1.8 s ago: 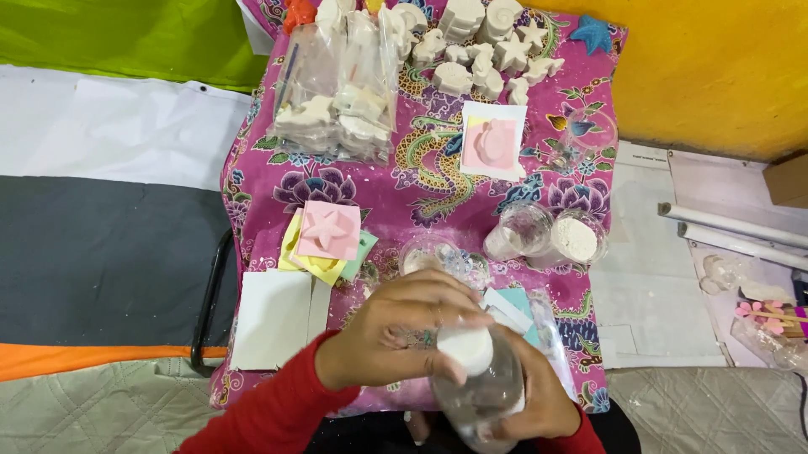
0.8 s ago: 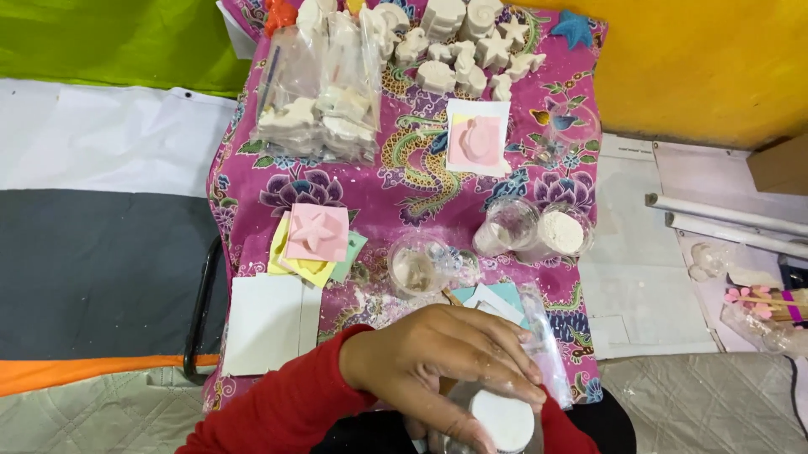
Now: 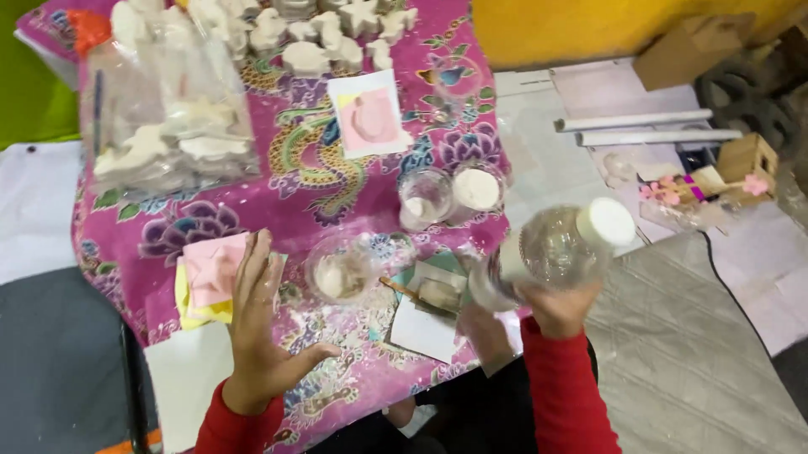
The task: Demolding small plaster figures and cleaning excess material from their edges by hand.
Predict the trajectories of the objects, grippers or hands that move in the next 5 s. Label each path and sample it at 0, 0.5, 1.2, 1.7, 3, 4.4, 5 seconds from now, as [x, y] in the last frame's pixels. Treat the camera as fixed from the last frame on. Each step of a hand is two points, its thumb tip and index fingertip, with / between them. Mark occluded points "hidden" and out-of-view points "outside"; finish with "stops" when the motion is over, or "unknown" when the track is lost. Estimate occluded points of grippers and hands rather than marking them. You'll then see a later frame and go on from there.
clear plastic bottle with white cap: [545, 255] [537, 210] [537, 215] [542, 212] [521, 216] stops
clear plastic cup of plaster mix: [341, 271] [341, 271] [341, 271] [342, 274] [356, 285] [362, 298] [359, 294]
thin wooden stirring stick: [407, 294] [407, 294] [407, 294] [407, 294] [387, 286] [375, 285] [380, 289]
left hand: [341, 352]/[276, 257] [360, 318]/[294, 236] [363, 314]/[298, 237] [365, 312]/[295, 234] [369, 307]/[333, 259] [384, 319]/[346, 283] [375, 326]/[345, 277]
right hand: [513, 282]/[573, 217] [512, 223]/[576, 192] [508, 224]/[580, 199] [509, 228]/[581, 199] [368, 296]/[365, 281] [357, 302]/[353, 307] [361, 308]/[366, 308]

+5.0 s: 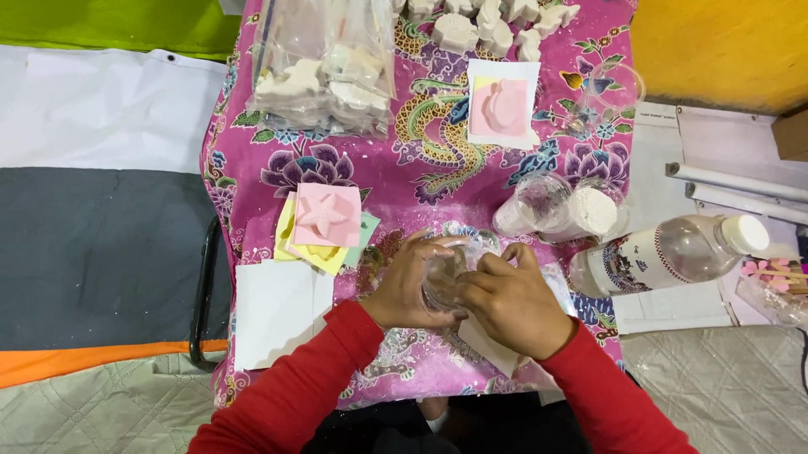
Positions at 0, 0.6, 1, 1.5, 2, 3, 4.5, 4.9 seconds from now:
left hand: [464, 316]/[453, 258] [474, 313]/[459, 259] [468, 312]/[455, 257] [473, 313]/[457, 258] [472, 310]/[454, 258] [452, 318]/[463, 245] stops
right hand: [458, 293]/[462, 295] [462, 276]/[460, 276] [450, 283]/[449, 284] [461, 280]/[460, 280] [454, 277]/[450, 278] [453, 291]/[457, 298] [457, 282]/[455, 288] [460, 282]/[455, 286]

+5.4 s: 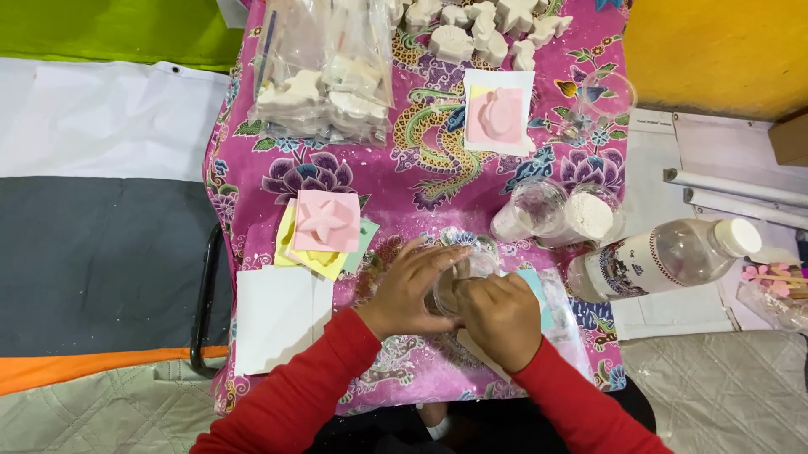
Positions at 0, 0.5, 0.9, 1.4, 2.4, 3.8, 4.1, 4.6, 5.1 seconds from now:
clear plastic cup of plaster mix: [458, 282] [455, 281] [451, 287] [455, 269] [445, 263] [441, 269] [441, 276] [442, 281] [446, 279]
thin wooden stirring stick: [456, 277] [456, 269] [457, 262] [457, 254] [445, 263] [441, 272] [444, 272] [448, 271] [459, 271]
left hand: [462, 325]/[465, 257] [460, 319]/[460, 249] [460, 322]/[462, 251] [455, 300]/[463, 236] [447, 298]/[459, 234] [447, 302]/[455, 241] [445, 315]/[459, 243] [446, 311]/[462, 244] [452, 307]/[463, 242]
right hand: [464, 291]/[462, 289] [459, 288]/[454, 290] [464, 278]/[459, 277] [465, 272]/[459, 272] [463, 278]/[452, 284] [446, 279]/[440, 283] [449, 284]/[448, 289] [449, 279]/[453, 284] [455, 268]/[455, 268]

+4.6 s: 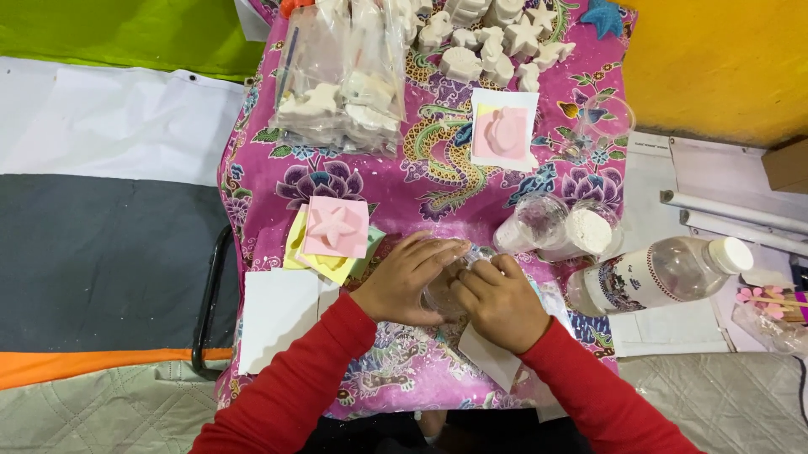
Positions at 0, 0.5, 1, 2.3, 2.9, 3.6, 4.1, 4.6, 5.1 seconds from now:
clear plastic cup of plaster mix: [448, 288] [452, 286] [449, 279] [448, 279] [448, 279] [461, 279] [464, 279] [461, 276] [460, 285]

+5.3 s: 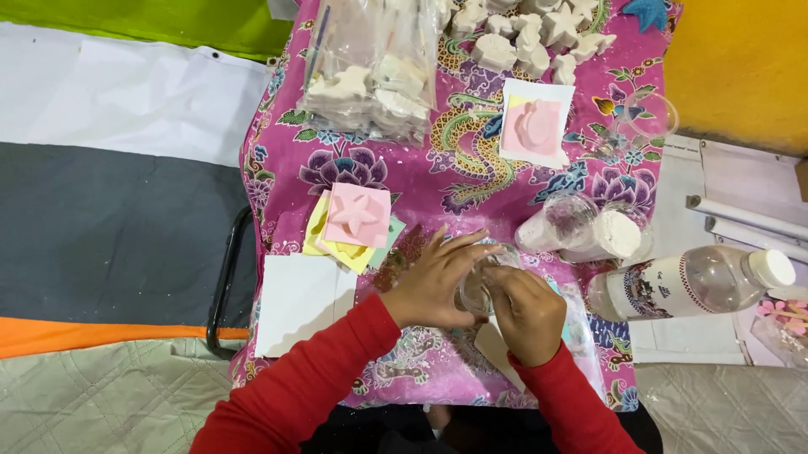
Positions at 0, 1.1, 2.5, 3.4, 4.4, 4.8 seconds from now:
clear plastic cup of plaster mix: [484, 285] [483, 278] [478, 277] [478, 274] [479, 268] [472, 283]
left hand: [483, 319]/[499, 251] [472, 314]/[493, 242] [472, 313]/[492, 242] [473, 312]/[491, 242] [488, 307]/[480, 235] [480, 317]/[494, 251]
right hand: [488, 277]/[483, 281] [489, 283]/[485, 281] [491, 276]/[485, 276] [488, 292]/[473, 295] [495, 286]/[491, 276] [490, 275]/[484, 279]

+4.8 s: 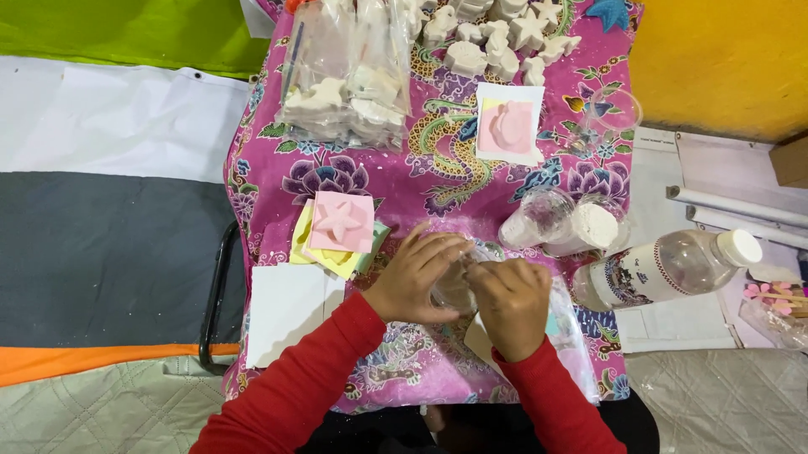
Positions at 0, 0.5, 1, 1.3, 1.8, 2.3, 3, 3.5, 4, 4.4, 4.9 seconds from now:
clear plastic cup of plaster mix: [456, 280] [458, 279] [459, 279] [461, 278] [468, 278] [467, 278] [464, 274] [464, 275] [442, 257] [438, 244] [435, 246]
thin wooden stirring stick: [468, 265] [466, 265] [471, 271] [464, 266] [481, 278] [463, 283] [462, 260] [468, 261] [468, 282] [467, 273] [461, 269]
left hand: [466, 313]/[474, 247] [463, 318]/[475, 255] [458, 317]/[469, 245] [468, 316]/[472, 245] [482, 307]/[473, 245] [465, 308]/[471, 243] [462, 306]/[469, 241] [456, 304]/[468, 240] [456, 291]/[462, 246] [468, 283]/[458, 254] [464, 277]/[442, 242]
right hand: [473, 271]/[468, 276] [462, 289]/[462, 294] [465, 292]/[466, 296] [466, 282]/[463, 281] [476, 274]/[472, 277] [467, 282]/[464, 283] [468, 274]/[464, 279] [477, 275]/[470, 279] [465, 276]/[462, 277] [464, 269]/[462, 265] [458, 263]/[457, 257]

